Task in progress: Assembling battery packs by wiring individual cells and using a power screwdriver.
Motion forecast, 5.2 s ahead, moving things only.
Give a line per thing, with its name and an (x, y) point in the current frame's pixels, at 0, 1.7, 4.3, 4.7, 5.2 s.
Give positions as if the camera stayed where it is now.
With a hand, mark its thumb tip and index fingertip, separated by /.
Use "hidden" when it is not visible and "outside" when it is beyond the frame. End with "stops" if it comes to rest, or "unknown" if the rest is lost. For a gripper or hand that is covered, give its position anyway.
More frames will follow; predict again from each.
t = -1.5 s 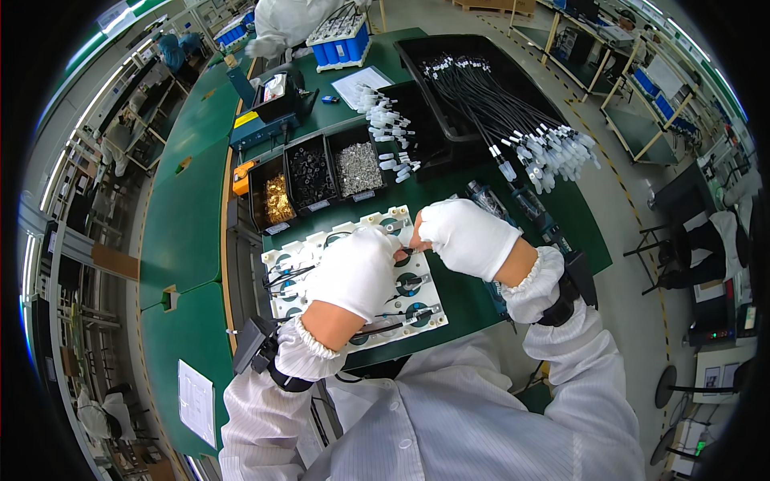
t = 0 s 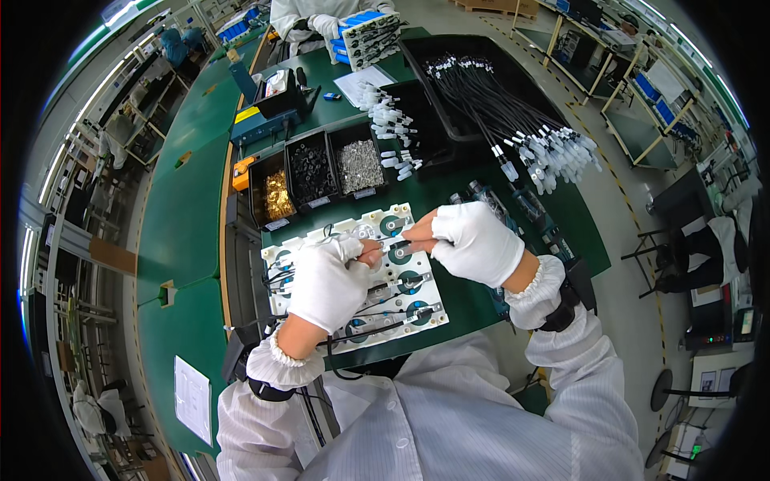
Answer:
black cable with terminal ends: (385, 249) (333, 274) (326, 278) stops
black cable with terminal ends: hidden hidden (171, 406) (269, 329) (288, 305)
left hand: (369, 260)/(377, 253) (263, 285)/(263, 293) (75, 357)/(66, 307) (209, 225)/(218, 222) (357, 234)/(347, 227)
right hand: (430, 240)/(413, 237) (427, 253)/(424, 241) (301, 435)/(295, 423) (335, 429)/(340, 424) (414, 391)/(408, 381)

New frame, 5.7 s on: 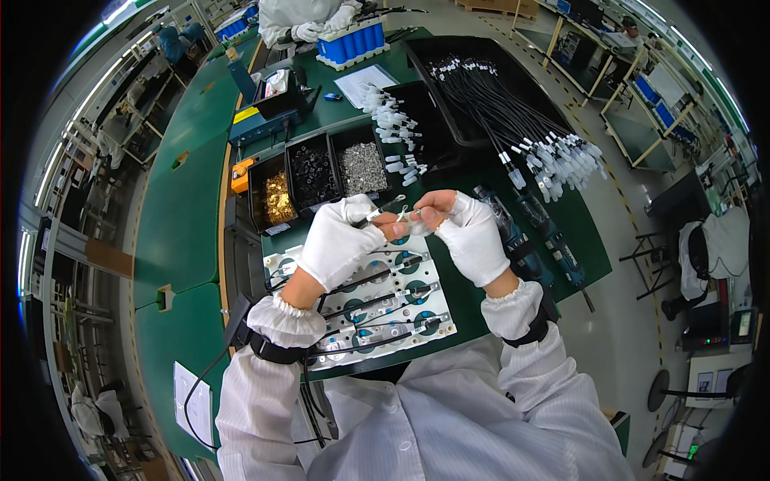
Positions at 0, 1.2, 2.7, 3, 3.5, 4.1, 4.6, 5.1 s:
black cable with terminal ends: (310, 307) (383, 220) (315, 247) (316, 248) (298, 256) stops
teal power screwdriver with green bit: (513, 238) (513, 238) (513, 238) (513, 238) (513, 238) (483, 234) (447, 122) (441, 120)
left hand: (406, 230)/(397, 230) (362, 218)/(370, 213) (239, 258)/(235, 271) (254, 272)/(256, 283) (404, 241)/(398, 231) (405, 234)/(404, 229) (409, 239)/(407, 232) (402, 240)/(407, 232)
right hand: (422, 212)/(416, 207) (423, 221)/(418, 212) (420, 232)/(418, 222) (418, 233)/(423, 226) (440, 234)/(463, 231) (509, 286)/(502, 256) (468, 155)/(438, 165) (451, 164)/(427, 169)

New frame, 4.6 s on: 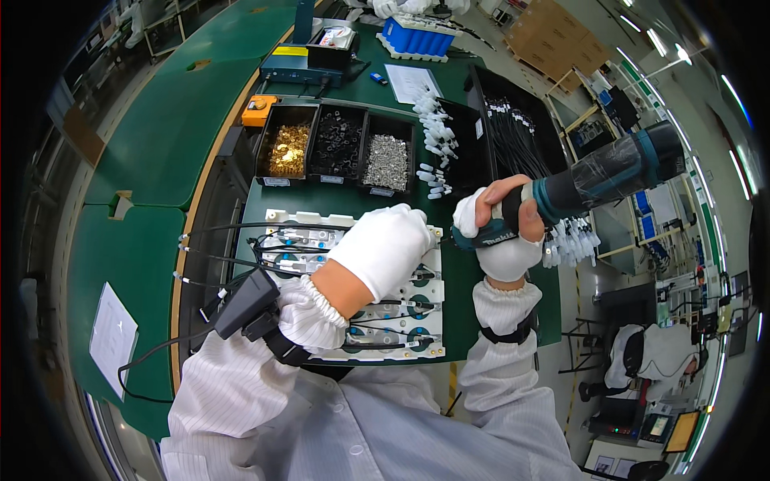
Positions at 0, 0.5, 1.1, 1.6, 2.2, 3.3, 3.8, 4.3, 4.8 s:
battery pack with blue cells and white holders: (354, 285) (354, 285) (354, 285) (354, 285) (354, 285) (349, 280) (360, 319) (352, 242) (357, 235)
black cable with terminal ends: (298, 273) (298, 273) hidden hidden hidden (326, 269) (349, 284) hidden hidden
black cable with terminal ends: (301, 225) (301, 225) (301, 225) (301, 225) (301, 225) (330, 220) (342, 240) hidden hidden
teal power screwdriver with green bit: (577, 188) (575, 183) (598, 203) (595, 245) (576, 197) (497, 285) stops
left hand: (418, 250)/(417, 242) (411, 248)/(418, 243) (427, 264)/(428, 253) (425, 275)/(430, 264) (419, 274)/(425, 264) (249, 222)/(285, 216) (249, 243)/(287, 238) (270, 199)/(291, 224) (280, 266)/(279, 261)
right hand: (536, 207)/(498, 199) (522, 207)/(488, 198) (528, 224)/(497, 209) (550, 275)/(497, 247) (492, 233)/(480, 232) (390, 345)/(403, 317) (420, 359)/(439, 333) (420, 236)/(438, 259) (428, 282)/(430, 269)

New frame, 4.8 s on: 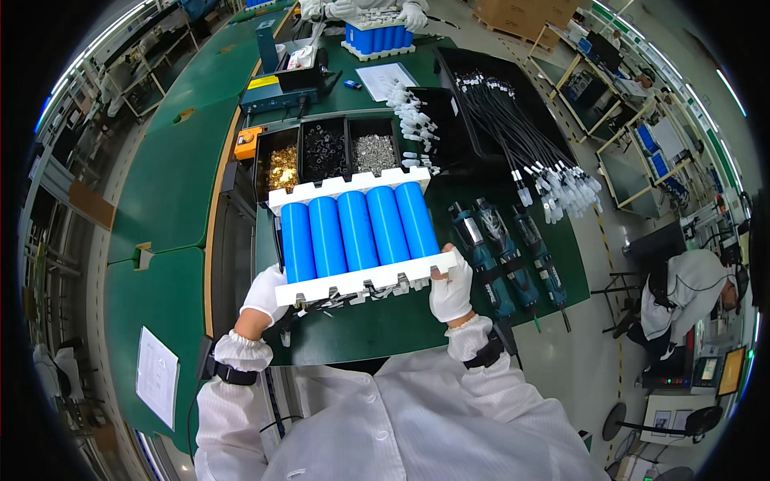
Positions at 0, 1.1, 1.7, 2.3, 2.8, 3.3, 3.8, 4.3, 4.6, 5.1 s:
battery pack with blue cells and white holders: (359, 236) (376, 288) stops
teal power screwdriver with socket bit: (540, 257) (544, 264) (632, 252) (277, 140) (246, 134) (245, 195) (196, 279) (184, 341) (227, 377) (245, 385)
left hand: (296, 280)/(296, 277) (236, 301)/(242, 301) (266, 316)/(260, 301) (293, 267)/(294, 257) (301, 277)/(285, 244) (274, 296)/(274, 281) (295, 316)/(292, 296) (307, 351)/(304, 342) (304, 334)/(302, 330) (303, 331)/(302, 332)
right hand: (433, 264)/(434, 251) (544, 282)/(553, 271) (648, 283)/(596, 257) (380, 134)/(253, 164) (316, 133)/(246, 183) (368, 249)/(244, 236) (359, 325)/(222, 297) (320, 382)/(248, 324) (282, 368)/(274, 350) (300, 417)/(267, 364)

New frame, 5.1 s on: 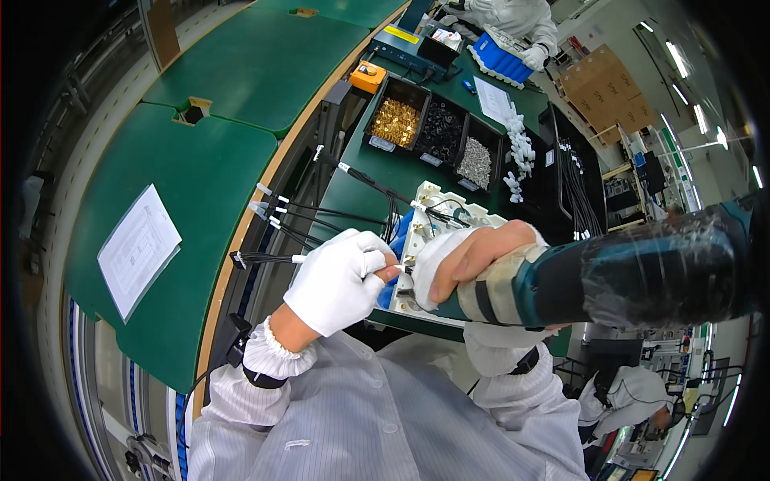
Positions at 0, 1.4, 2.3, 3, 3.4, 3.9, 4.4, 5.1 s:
teal power screwdriver with socket bit: (602, 279) (553, 311) stops
left hand: (394, 272)/(389, 273) (394, 256)/(384, 265) (407, 234)/(392, 232) (419, 209)/(418, 207) (418, 188)/(416, 190) (427, 209)/(424, 193) (423, 213)/(415, 216) (436, 193)/(421, 197)
right hand: (525, 340)/(452, 286) (495, 331)/(509, 311) (406, 312)/(429, 307) (460, 222)/(463, 225) (457, 240)/(455, 239) (439, 245)/(431, 238) (428, 254)/(435, 250) (422, 249)/(426, 261)

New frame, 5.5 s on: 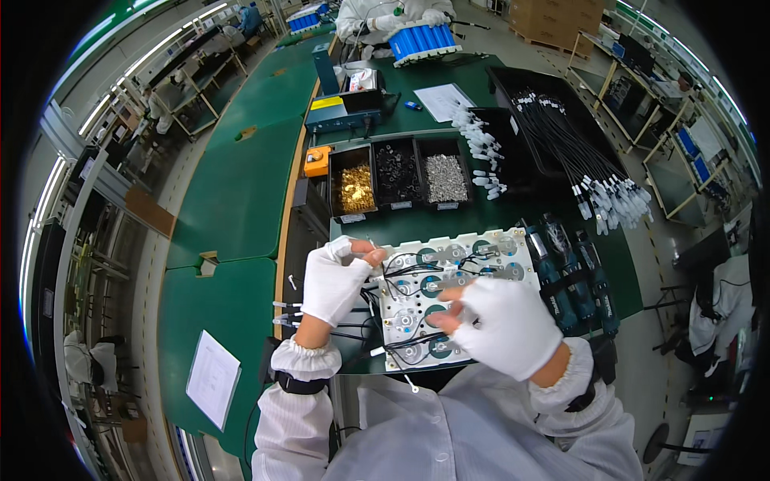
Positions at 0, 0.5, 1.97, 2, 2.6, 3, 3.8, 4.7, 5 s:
left hand: (382, 253)/(377, 254) (371, 231)/(364, 237) (358, 198)/(360, 196) (358, 198)/(361, 196) (361, 196)/(367, 190) (363, 193)/(364, 185) (368, 198)/(365, 197) (368, 198)/(365, 197) (363, 192)/(361, 194)
right hand: (438, 324)/(453, 311) (474, 364)/(476, 352) (412, 354)/(395, 330) (415, 353)/(398, 324) (423, 345)/(402, 329) (412, 350)/(404, 342) (400, 362)/(401, 355) (426, 323)/(418, 362) (389, 356)/(406, 351)

